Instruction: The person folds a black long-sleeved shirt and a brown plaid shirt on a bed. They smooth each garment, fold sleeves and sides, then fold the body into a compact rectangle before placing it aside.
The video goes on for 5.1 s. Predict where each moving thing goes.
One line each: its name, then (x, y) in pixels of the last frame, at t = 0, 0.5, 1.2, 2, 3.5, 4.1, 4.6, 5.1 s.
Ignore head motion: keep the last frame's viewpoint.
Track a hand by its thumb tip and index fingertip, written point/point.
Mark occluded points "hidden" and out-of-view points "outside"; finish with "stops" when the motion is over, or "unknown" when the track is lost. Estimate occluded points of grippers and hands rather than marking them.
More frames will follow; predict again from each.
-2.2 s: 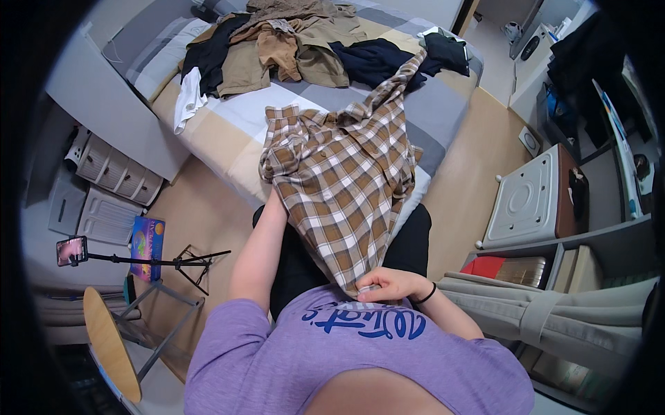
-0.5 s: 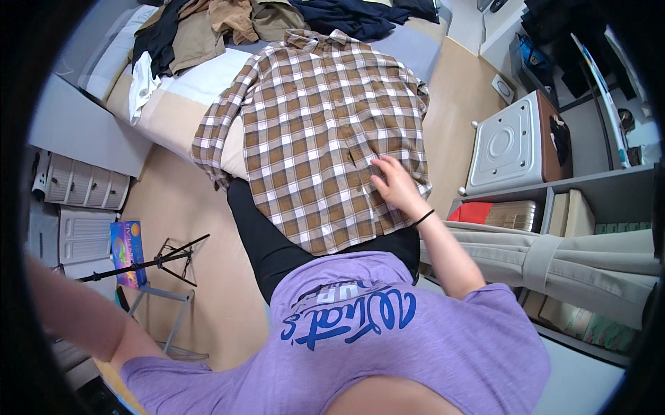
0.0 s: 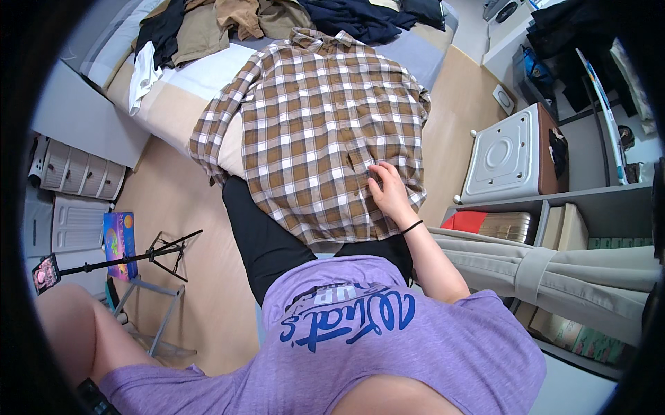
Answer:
right hand: (371, 180)/(372, 167) (362, 170)/(366, 168) (363, 159)/(366, 158) (355, 162)/(357, 159) (343, 168)/(346, 167) (344, 163)/(345, 164) (363, 191)/(367, 192) (362, 194)/(365, 192)

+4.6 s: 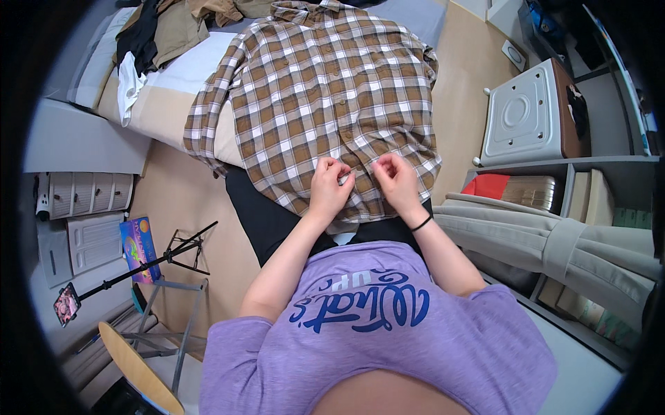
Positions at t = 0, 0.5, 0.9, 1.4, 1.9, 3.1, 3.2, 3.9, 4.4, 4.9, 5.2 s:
brown plaid shirt: (332, 109) (331, 108) (333, 109) (332, 108) (333, 107) (335, 111) (335, 111) (335, 111) (331, 109) (338, 139) (342, 143)
dark navy garment: (362, 2) (362, 2) (362, 2) (362, 2) (362, 2) (362, 2) (362, 2) outside stops
olive khaki garment: (258, 7) (258, 7) (258, 7) (258, 7) (258, 7) (258, 7) (258, 7) outside outside stops
left hand: (353, 176)/(347, 171) (362, 171)/(355, 170) (360, 172)/(355, 173) (353, 169)/(351, 172) (352, 168)/(353, 176) (287, 98)/(283, 94) (266, 73)/(264, 65) outside (240, 71)/(238, 73) (216, 136)/(213, 132) (272, 109)/(262, 105)
right hand: (372, 165)/(377, 165) (371, 168)/(375, 165) (368, 171)/(369, 167) (362, 170)/(359, 169) (355, 174)/(359, 170) (361, 118)/(364, 122) (363, 69)/(365, 70) outside (379, 37)/(389, 40) (420, 91)/(428, 90) (380, 74)/(389, 77)

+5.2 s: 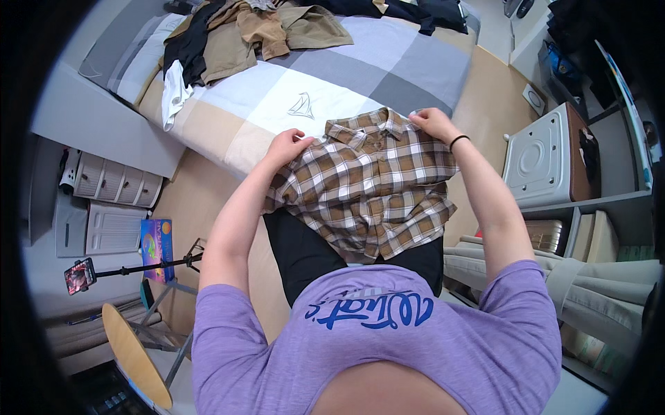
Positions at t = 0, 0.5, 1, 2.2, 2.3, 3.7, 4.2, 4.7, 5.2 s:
brown plaid shirt: (369, 182) (366, 177) (365, 170) (360, 186) (360, 186) (352, 187) (358, 186) (356, 187) (355, 202)
left hand: (310, 143)/(301, 138) (310, 132)/(309, 137) (307, 108)/(307, 102) (308, 106)/(304, 93) (314, 113)/(312, 101) (368, 186)/(363, 164) (284, 146)/(277, 143) (275, 138)/(274, 138) (274, 181)/(266, 172)
right hand: (408, 122)/(416, 124) (405, 118)/(409, 116) (418, 136)/(407, 123) (407, 107)/(407, 98) (402, 112)/(402, 103) (349, 145)/(358, 133) (417, 135)/(423, 140) (415, 134)/(423, 138) (429, 173)/(430, 176)

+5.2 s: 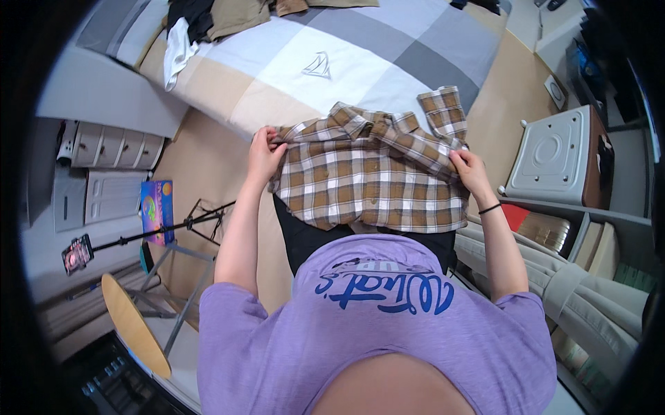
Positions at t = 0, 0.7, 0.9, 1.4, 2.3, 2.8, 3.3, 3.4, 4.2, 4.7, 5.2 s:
brown plaid shirt: (371, 174) (368, 172) (369, 176) (383, 177) (398, 178) (392, 183) (364, 181) (365, 178) (375, 148) hidden hidden
left hand: (283, 144)/(275, 133) (271, 132)/(268, 131) (265, 134)/(263, 132) (371, 142)/(366, 128) (374, 131)/(366, 114) (382, 158)/(367, 109) (400, 152)/(406, 116) (385, 141)/(387, 110) (262, 12)/(265, 7) unknown
right hand: (450, 151)/(449, 154) (459, 138)/(460, 142) (454, 153)/(457, 157) (456, 142)/(455, 143) (460, 155)/(462, 142) (453, 157)/(455, 155) (422, 146)/(426, 134) (424, 133)/(427, 128) (512, 33)/(511, 30) unknown

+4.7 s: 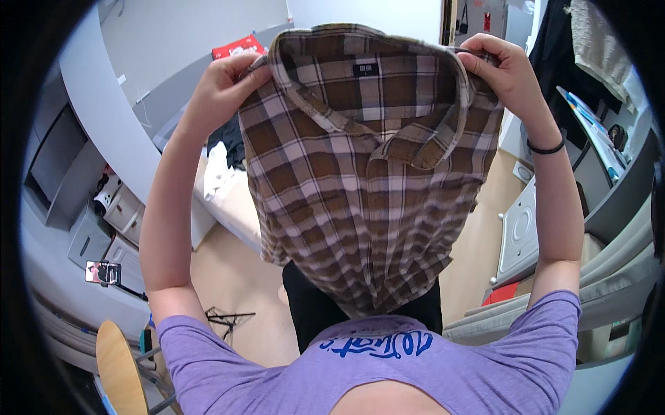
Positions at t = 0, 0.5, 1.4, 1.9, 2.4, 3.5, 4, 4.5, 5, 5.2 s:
brown plaid shirt: (369, 182) (381, 197) (469, 84) (354, 208) (353, 227) (353, 243) (354, 235) (355, 236) (355, 227) (355, 227)
left hand: (268, 69)/(276, 65) (214, 45)/(223, 51) outside (282, 191)/(285, 190) (283, 196)/(281, 196) (283, 177)/(277, 173) (283, 167)/(281, 168) (283, 169)/(277, 168) (279, 286)/(274, 289) (284, 287)/(286, 292)
right hand: (461, 61)/(455, 51) (515, 48)/(501, 41) (530, 21)/(528, 12) (305, 253)/(305, 244) (331, 287)/(332, 282) (370, 162)/(375, 166) (399, 148)/(405, 152) (400, 143)/(408, 141) (461, 227)/(455, 236) (451, 228)/(441, 234)

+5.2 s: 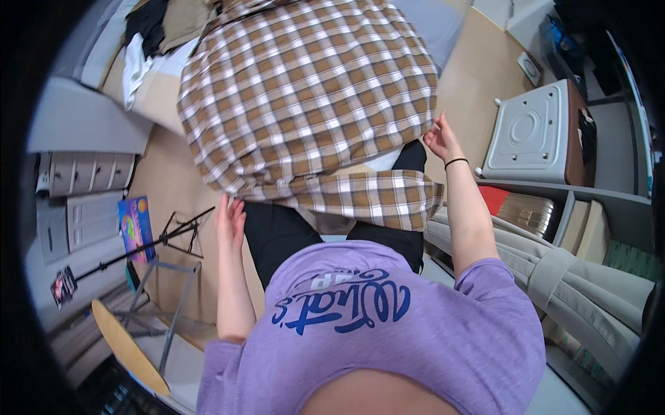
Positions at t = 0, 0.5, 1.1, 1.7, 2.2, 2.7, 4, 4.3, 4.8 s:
brown plaid shirt: (310, 99) (311, 99) (314, 101) (308, 98) (307, 88) (302, 70) (306, 64) (298, 66) (294, 70)
left hand: (223, 197)/(228, 199) (227, 194)/(233, 183) (256, 200)/(255, 192) (243, 197)/(248, 187) (229, 188)/(224, 166) (210, 109)/(212, 107) (242, 75)/(239, 66) (216, 128)/(207, 115) (202, 148)/(196, 138)
right hand: (442, 111)/(428, 115) (443, 118)/(443, 121) (445, 127)/(446, 128) (448, 126)/(452, 120) (461, 103)/(456, 93) (423, 42)/(424, 43) (435, 78)/(438, 68) (419, 56)/(434, 55) (421, 50)/(433, 43)

